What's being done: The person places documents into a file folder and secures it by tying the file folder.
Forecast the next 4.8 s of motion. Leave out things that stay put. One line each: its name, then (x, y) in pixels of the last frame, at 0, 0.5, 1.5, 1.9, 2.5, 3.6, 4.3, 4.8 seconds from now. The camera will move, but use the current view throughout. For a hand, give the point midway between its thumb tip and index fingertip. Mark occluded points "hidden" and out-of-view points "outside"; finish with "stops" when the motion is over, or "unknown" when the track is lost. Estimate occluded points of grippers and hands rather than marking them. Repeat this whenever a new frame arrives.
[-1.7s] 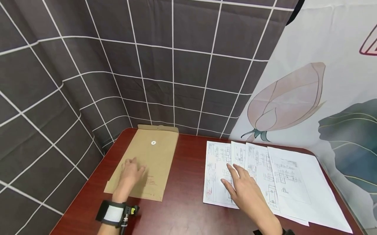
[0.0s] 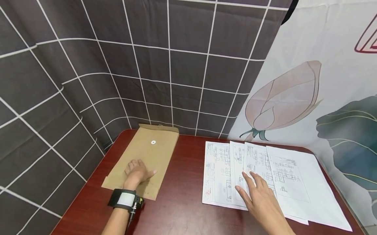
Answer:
brown kraft file envelope: (143, 161) (143, 162) (145, 164) (147, 164) (147, 162) (147, 162) (150, 161) (152, 160)
left hand: (147, 167) (147, 168) (145, 173) (146, 173) (154, 171) (153, 168) stops
right hand: (242, 181) (245, 181) (247, 184) (247, 186) (248, 188) stops

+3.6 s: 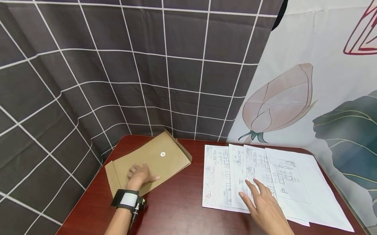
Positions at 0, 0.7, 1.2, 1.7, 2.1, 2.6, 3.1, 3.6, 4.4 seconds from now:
left hand: (153, 172) (153, 172) (154, 171) (151, 170) (150, 170) (151, 169) (189, 179) (192, 184) (192, 174)
right hand: (245, 189) (245, 189) (247, 190) (248, 192) (250, 192) (252, 192) (252, 193) (251, 192) (249, 194)

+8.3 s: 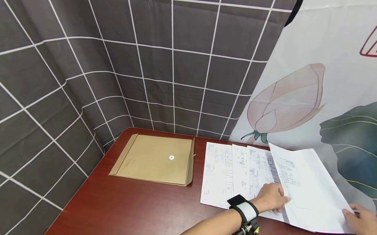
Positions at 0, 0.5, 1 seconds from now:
white sheet with technical drawing: (308, 188) (295, 180) (260, 178)
left hand: (290, 200) (262, 175) (218, 153)

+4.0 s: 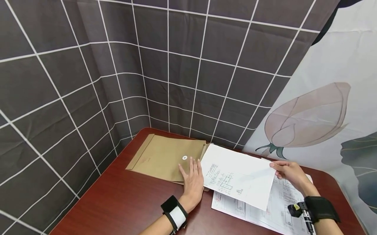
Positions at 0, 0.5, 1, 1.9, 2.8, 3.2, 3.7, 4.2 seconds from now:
white sheet with technical drawing: (238, 175) (238, 170) (237, 171) (233, 170) (229, 173) (228, 171) (224, 168) (220, 167)
right hand: (274, 166) (274, 164) (272, 164) (266, 159) (262, 173) (262, 168) (258, 166) (251, 163)

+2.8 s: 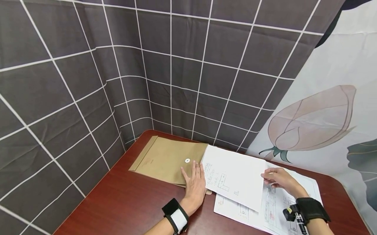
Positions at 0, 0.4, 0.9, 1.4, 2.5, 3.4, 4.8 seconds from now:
white sheet with technical drawing: (232, 176) (231, 174) (227, 171) (223, 169) (219, 165) (219, 164) (213, 164)
right hand: (266, 176) (266, 171) (261, 169) (254, 166) (242, 159) (241, 161) (227, 159)

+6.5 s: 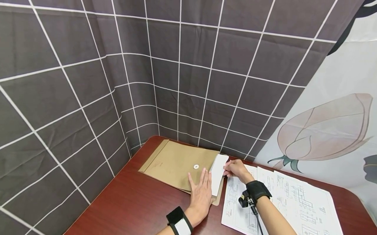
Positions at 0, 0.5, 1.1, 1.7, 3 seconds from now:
right hand: (227, 169) (224, 167) (220, 166) (218, 168) (238, 176)

